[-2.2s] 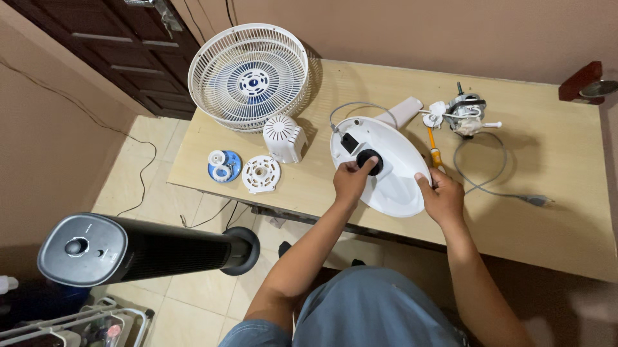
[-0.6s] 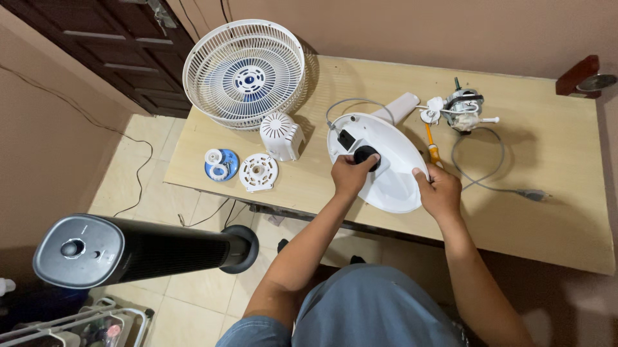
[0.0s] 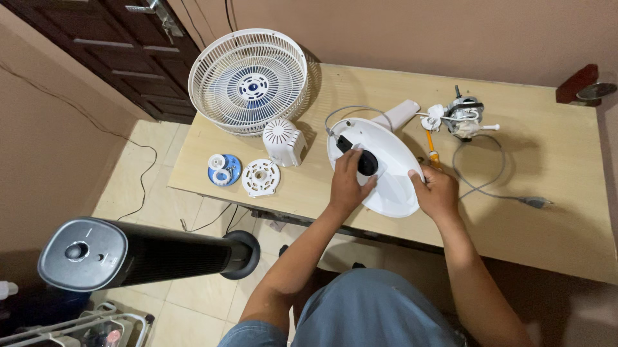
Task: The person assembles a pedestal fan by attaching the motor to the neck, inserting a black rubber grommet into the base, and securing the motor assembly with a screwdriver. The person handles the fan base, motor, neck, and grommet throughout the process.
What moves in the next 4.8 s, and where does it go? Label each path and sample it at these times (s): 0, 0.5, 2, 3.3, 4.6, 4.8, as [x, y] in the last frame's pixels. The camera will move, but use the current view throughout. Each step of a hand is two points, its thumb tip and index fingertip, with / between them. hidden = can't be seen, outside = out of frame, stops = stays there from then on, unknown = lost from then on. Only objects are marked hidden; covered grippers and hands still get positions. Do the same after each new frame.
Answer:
left hand: [375, 178]/[358, 150] [369, 155]/[361, 166] [378, 166]/[355, 158] [378, 170]/[357, 157] [378, 168]/[356, 156] [371, 174]/[363, 148]

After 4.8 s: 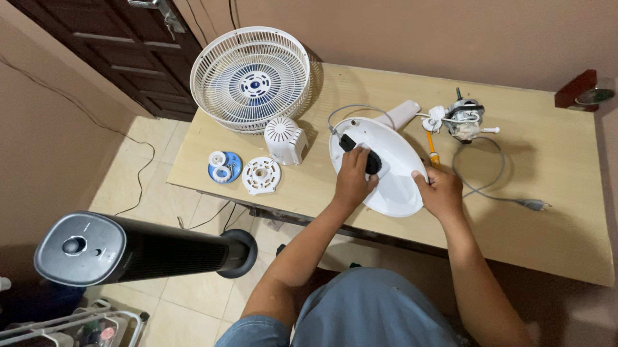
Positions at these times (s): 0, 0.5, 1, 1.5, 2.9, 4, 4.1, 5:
left hand: [373, 175]/[367, 148] [380, 166]/[357, 159] [382, 168]/[360, 156] [373, 176]/[373, 148] [379, 176]/[362, 147] [378, 174]/[364, 149] [375, 175]/[369, 148] [382, 161]/[362, 162]

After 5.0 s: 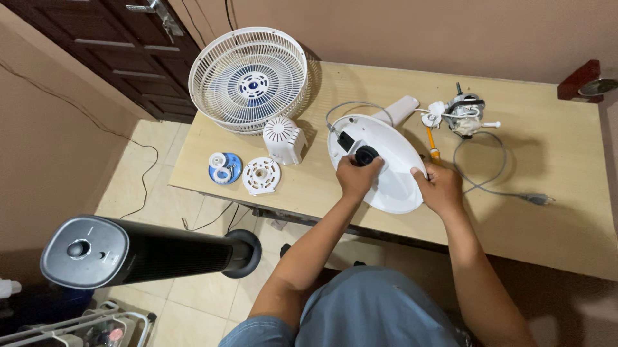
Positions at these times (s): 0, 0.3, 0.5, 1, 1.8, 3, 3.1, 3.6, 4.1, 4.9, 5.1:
left hand: [379, 159]/[359, 160] [378, 171]/[357, 147] [372, 171]/[362, 146] [379, 161]/[357, 159] [381, 161]/[360, 157] [381, 159]/[358, 151] [381, 160]/[357, 150] [381, 158]/[354, 147] [379, 160]/[353, 149] [358, 129]/[338, 112] [365, 123]/[348, 108]
right hand: [413, 170]/[414, 166] [414, 170]/[414, 166] [414, 171]/[415, 169] [414, 169]/[416, 166] [412, 171]/[415, 172] [412, 168]/[412, 165] [413, 168]/[412, 165] [413, 170]/[412, 169] [431, 142]/[429, 146] [423, 154]/[417, 155] [432, 158]/[427, 157]

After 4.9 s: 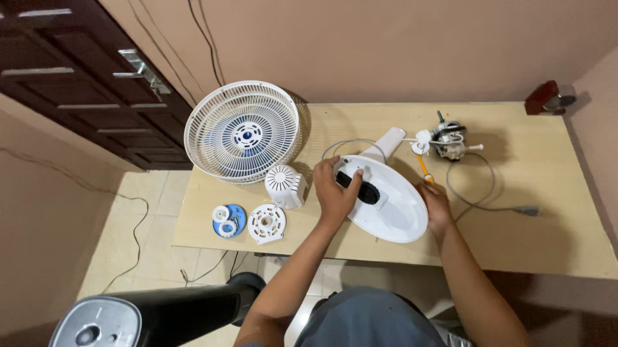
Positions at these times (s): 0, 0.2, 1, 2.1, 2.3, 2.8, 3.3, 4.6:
white fan base with neck: [380, 195] [381, 194] [369, 192] [362, 198] [362, 197] [361, 197] [362, 198] [378, 208]
metal fan motor assembly: [448, 140] [448, 140] [448, 140] [444, 135] [444, 135] [444, 134] [446, 132] [499, 103]
left hand: [359, 173]/[338, 159] [365, 167]/[346, 153] [392, 141]/[374, 120] [385, 164]/[372, 153] [385, 164]/[371, 153] [385, 165]/[370, 152] [385, 165]/[369, 148] [387, 177]/[391, 133]
right hand: [419, 182]/[412, 184] [428, 186]/[423, 184] [464, 125]/[459, 140] [441, 130]/[444, 139] [441, 130]/[445, 138] [442, 128]/[445, 134] [446, 125]/[450, 131] [500, 116]/[513, 101]

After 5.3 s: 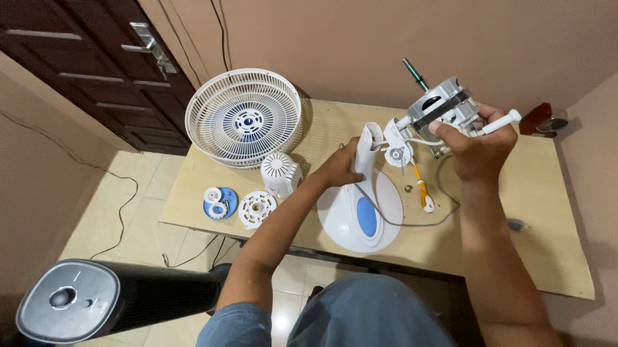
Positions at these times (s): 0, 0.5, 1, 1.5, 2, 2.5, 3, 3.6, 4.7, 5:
metal fan motor assembly: [443, 112] [426, 113] [420, 111] [423, 99] [401, 91] [380, 79] [375, 76] [382, 79] [424, 99] [428, 98]
left hand: [361, 179]/[363, 139] [403, 169]/[381, 100] [404, 146]/[385, 91] [385, 126]/[387, 88] [384, 125]/[384, 73] [385, 113]/[358, 75] [395, 107]/[352, 81] [403, 109]/[354, 83] [410, 133]/[380, 94] [410, 131]/[386, 95]
right hand: [439, 123]/[462, 109] [419, 126]/[449, 108] [406, 127]/[445, 103] [412, 118]/[446, 90] [405, 117]/[411, 70] [397, 98]/[410, 36] [403, 94]/[402, 72] [386, 106]/[393, 69] [450, 110]/[416, 83] [462, 108]/[429, 75]

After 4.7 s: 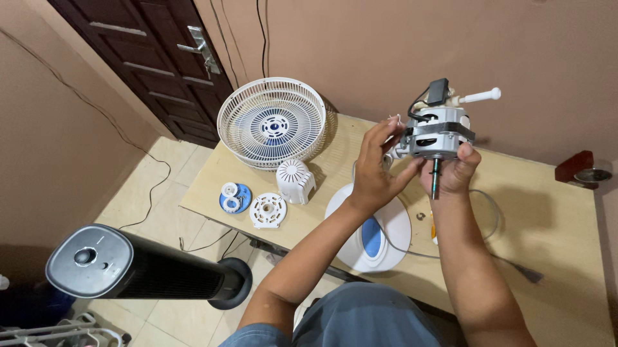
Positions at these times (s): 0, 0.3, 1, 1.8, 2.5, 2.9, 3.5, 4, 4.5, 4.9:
metal fan motor assembly: [439, 130] [444, 130] [447, 132] [430, 148] [410, 158] [408, 159] [402, 161] [397, 164] stops
left hand: [421, 161]/[394, 119] [421, 159]/[400, 121] [423, 161]/[413, 133] [416, 127]/[420, 87] [385, 142]/[392, 112] [382, 144]/[388, 112] [377, 149]/[382, 119] [372, 152]/[379, 121] stops
right hand: [464, 145]/[438, 113] [476, 145]/[450, 107] [487, 146]/[454, 116] [449, 162]/[431, 118] [414, 176]/[425, 120] [409, 179]/[421, 122] [397, 183]/[414, 131] [390, 184]/[414, 130] stops

